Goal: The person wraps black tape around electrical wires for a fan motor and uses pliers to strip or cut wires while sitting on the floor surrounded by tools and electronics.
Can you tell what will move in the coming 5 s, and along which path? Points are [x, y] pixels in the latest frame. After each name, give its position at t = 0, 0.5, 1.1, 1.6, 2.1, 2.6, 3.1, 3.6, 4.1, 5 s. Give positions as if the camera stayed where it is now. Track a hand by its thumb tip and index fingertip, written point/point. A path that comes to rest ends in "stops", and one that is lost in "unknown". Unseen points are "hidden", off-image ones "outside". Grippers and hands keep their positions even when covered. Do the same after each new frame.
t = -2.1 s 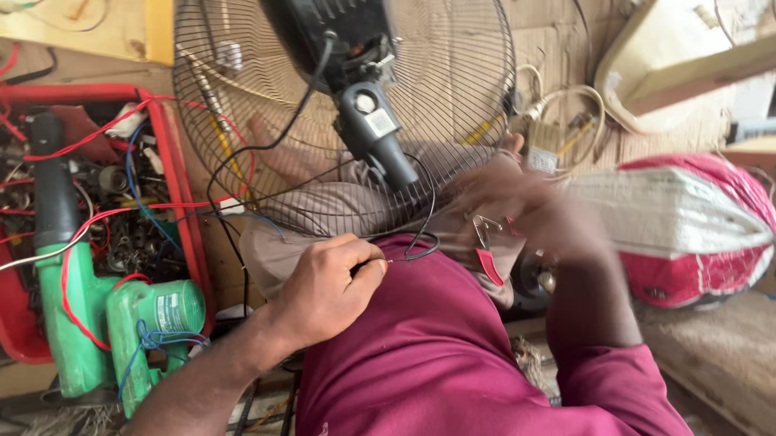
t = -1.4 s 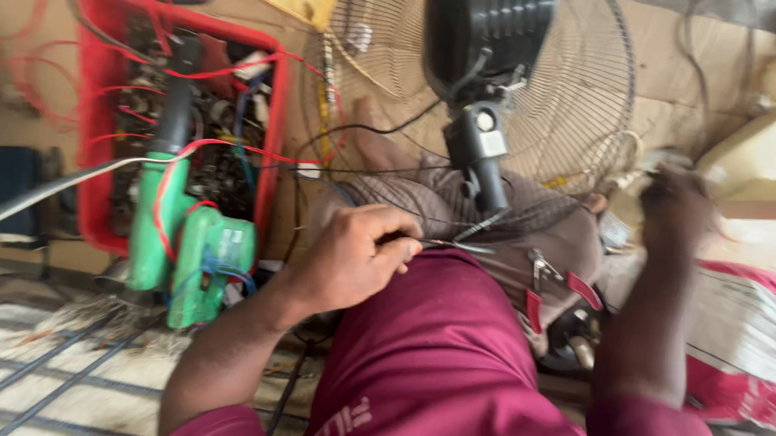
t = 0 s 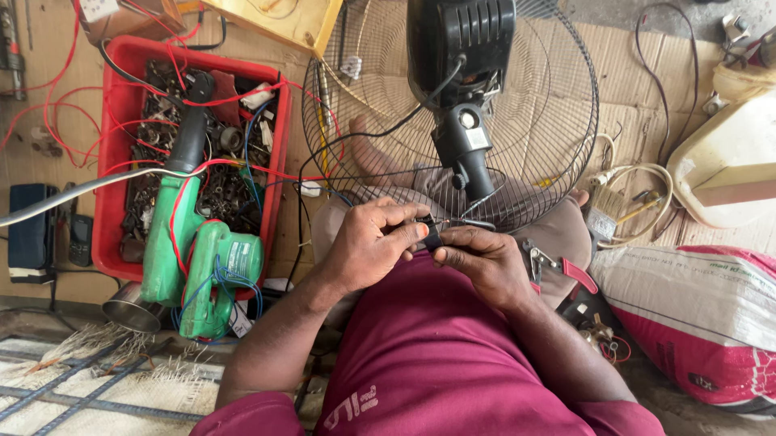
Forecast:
roll of black electrical tape: [429, 234] [428, 237] [451, 216] [430, 250] [415, 249] [430, 264] [386, 233] [400, 251] [439, 260] [424, 223]
black fan motor cable: [434, 222] [427, 214] [396, 229] [411, 243] [412, 241] [416, 237] [428, 228] [412, 233] [409, 234] [446, 225]
left hand: [424, 229]/[428, 209] [417, 216]/[418, 210] [393, 221]/[395, 227] [390, 225]/[380, 244] [395, 242]/[399, 230] [397, 233]/[400, 228] [383, 239]/[385, 229] [386, 220]/[386, 240] [385, 231]/[387, 221] [399, 233]/[396, 234]
right hand: [441, 256]/[435, 240] [440, 257]/[434, 242] [493, 209]/[473, 176] [437, 282]/[433, 224] [423, 279]/[426, 227] [420, 266]/[423, 220] [438, 227]/[420, 212] [424, 271]/[446, 210] [423, 269]/[425, 218] [453, 213]/[432, 233]

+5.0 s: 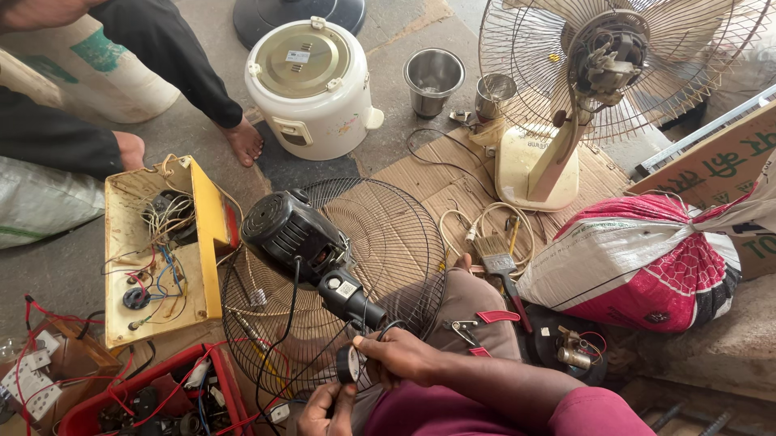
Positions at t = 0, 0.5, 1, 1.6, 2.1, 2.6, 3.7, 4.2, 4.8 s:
roll of black electrical tape: [349, 363] [366, 373] [370, 378] [356, 376] [360, 405] [372, 386] [351, 383] [362, 388] [361, 370]
black fan motor cable: [363, 351] [357, 373] [357, 373] [365, 358] [362, 383] [363, 383] [368, 382] [367, 379] [366, 374]
left hand: [348, 384]/[349, 387] [349, 380]/[350, 383] [351, 385]/[354, 371] [363, 395]/[360, 381] [352, 381]/[360, 402] [354, 389]/[353, 378] [353, 387]/[353, 384] [354, 391]/[358, 382] [353, 382]/[362, 400]
right hand: [357, 340]/[360, 365] [367, 402]/[346, 365] [364, 401]/[350, 364] [362, 348]/[345, 360] [370, 412]/[343, 370] [372, 406]/[364, 374] [370, 407]/[353, 377] [369, 404]/[364, 377] [362, 357]/[351, 352]

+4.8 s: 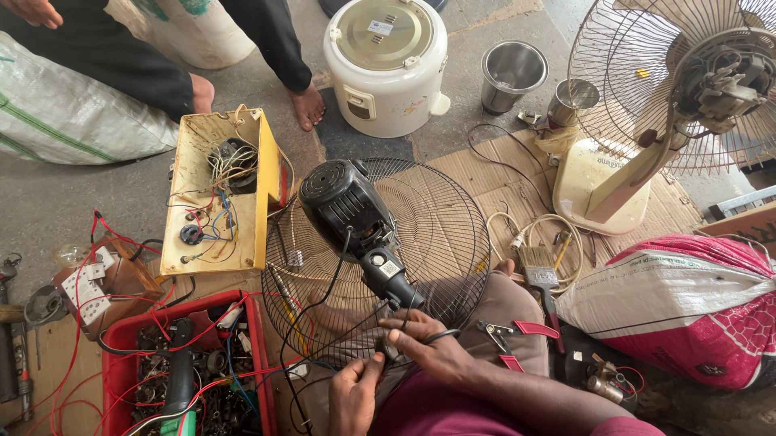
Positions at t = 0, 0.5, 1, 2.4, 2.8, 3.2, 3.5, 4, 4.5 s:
roll of black electrical tape: [389, 346] [392, 357] hidden hidden [398, 386] [377, 348] hidden hidden hidden
black fan motor cable: [395, 351] [392, 352] [388, 350] [376, 366] [382, 358] [384, 353] [379, 367] [387, 374] [388, 368]
left hand: [378, 356]/[383, 375] [377, 359]/[378, 354] [370, 365]/[373, 358] [370, 367]/[367, 363] [370, 360]/[369, 355] [364, 357]/[364, 357] [361, 360]/[362, 365] [372, 376]/[371, 364] [368, 370]/[374, 362]
right hand: [395, 334]/[383, 327] [399, 382]/[384, 340] [394, 370]/[381, 341] [397, 394]/[387, 362] [392, 372]/[388, 356] [384, 346]/[382, 348] [389, 384]/[391, 361] [396, 388]/[388, 359] [402, 383]/[393, 361]

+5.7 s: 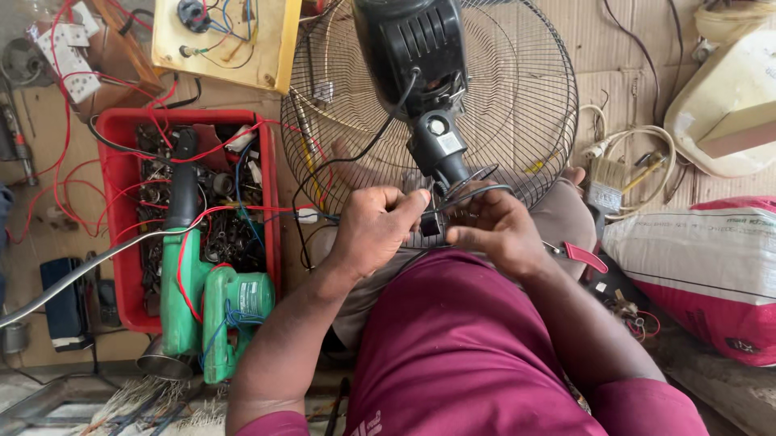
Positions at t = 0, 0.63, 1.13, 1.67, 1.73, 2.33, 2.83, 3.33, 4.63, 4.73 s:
roll of black electrical tape: [432, 222] [441, 215] [440, 220] [431, 253] [433, 252] [442, 256] [442, 247] [402, 219] [408, 226] [418, 246]
black fan motor cable: [436, 208] [445, 203] [440, 209] [429, 224] [428, 226] [437, 236] [445, 219] [435, 234] [428, 232] [438, 232]
left hand: [424, 193]/[416, 224] [430, 202]/[426, 222] [427, 220]/[430, 202] [417, 225]/[424, 213] [417, 228]/[423, 218] [406, 231]/[411, 230] [425, 244]/[447, 223] [400, 218]/[407, 211] [404, 223]/[397, 209] [404, 222]/[399, 205]
right hand: [455, 232]/[455, 195] [447, 217]/[432, 191] [434, 237]/[425, 195] [433, 241]/[431, 234] [438, 240]/[432, 231] [460, 240]/[453, 241] [451, 226]/[447, 230] [444, 238]/[438, 232] [448, 256]/[435, 239] [449, 250]/[440, 237]

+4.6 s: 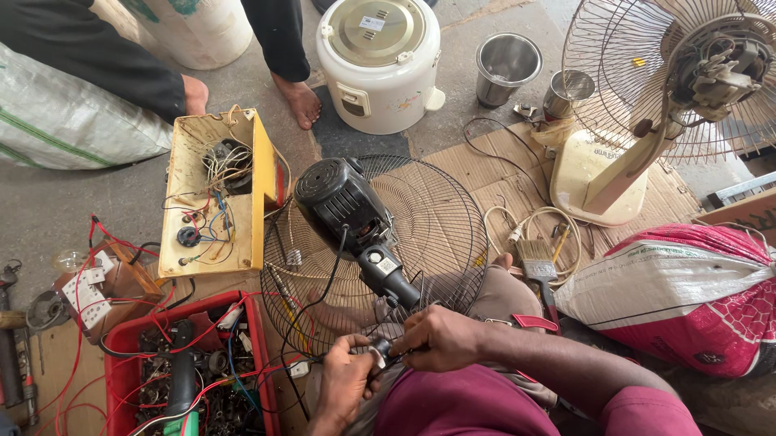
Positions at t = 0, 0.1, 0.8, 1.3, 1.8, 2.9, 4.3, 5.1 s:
roll of black electrical tape: [380, 352] [392, 367] [367, 360] [389, 366] [371, 360] [385, 385] [353, 316] [354, 316]
black fan motor cable: [393, 350] [394, 346] [397, 351] [391, 347] [398, 347] [396, 342] [385, 323] [378, 322]
left hand: [374, 351]/[366, 341] [371, 349]/[364, 336] [371, 362]/[378, 365] [374, 363]/[371, 349] [373, 362]/[380, 361] [394, 360]/[404, 360] [377, 324]/[354, 298] [362, 325]/[343, 318]
right hand: [410, 364]/[394, 353] [409, 358]/[398, 350] [407, 354]/[396, 351] [407, 358]/[395, 351] [407, 351]/[398, 348] [408, 339]/[399, 329] [394, 318]/[393, 320] [385, 322]/[384, 320]

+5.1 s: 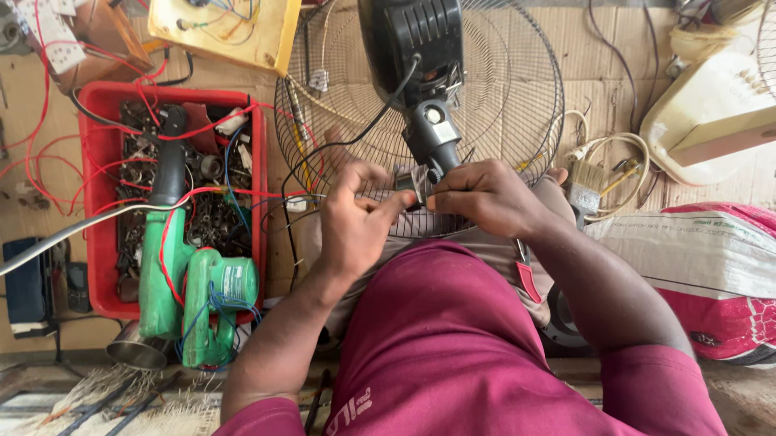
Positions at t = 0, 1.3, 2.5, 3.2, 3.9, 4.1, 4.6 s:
roll of black electrical tape: [412, 184] [430, 187] [570, 155] [554, 156] [536, 157] [536, 157] hidden
black fan motor cable: [427, 200] [419, 194] [473, 193] [442, 225] [436, 227] [437, 229] [421, 209]
left hand: [409, 197]/[390, 179] [418, 186]/[424, 186] [461, 179]/[461, 192] [432, 222]/[431, 226] [427, 231]/[420, 227] [425, 230]/[420, 224] [408, 219]/[409, 214]
right hand: [435, 205]/[432, 200] [419, 204]/[425, 199] [564, 152]/[553, 140] [509, 165]/[501, 144] [448, 237]/[449, 232] [448, 239]/[444, 230] [488, 199]/[486, 175]

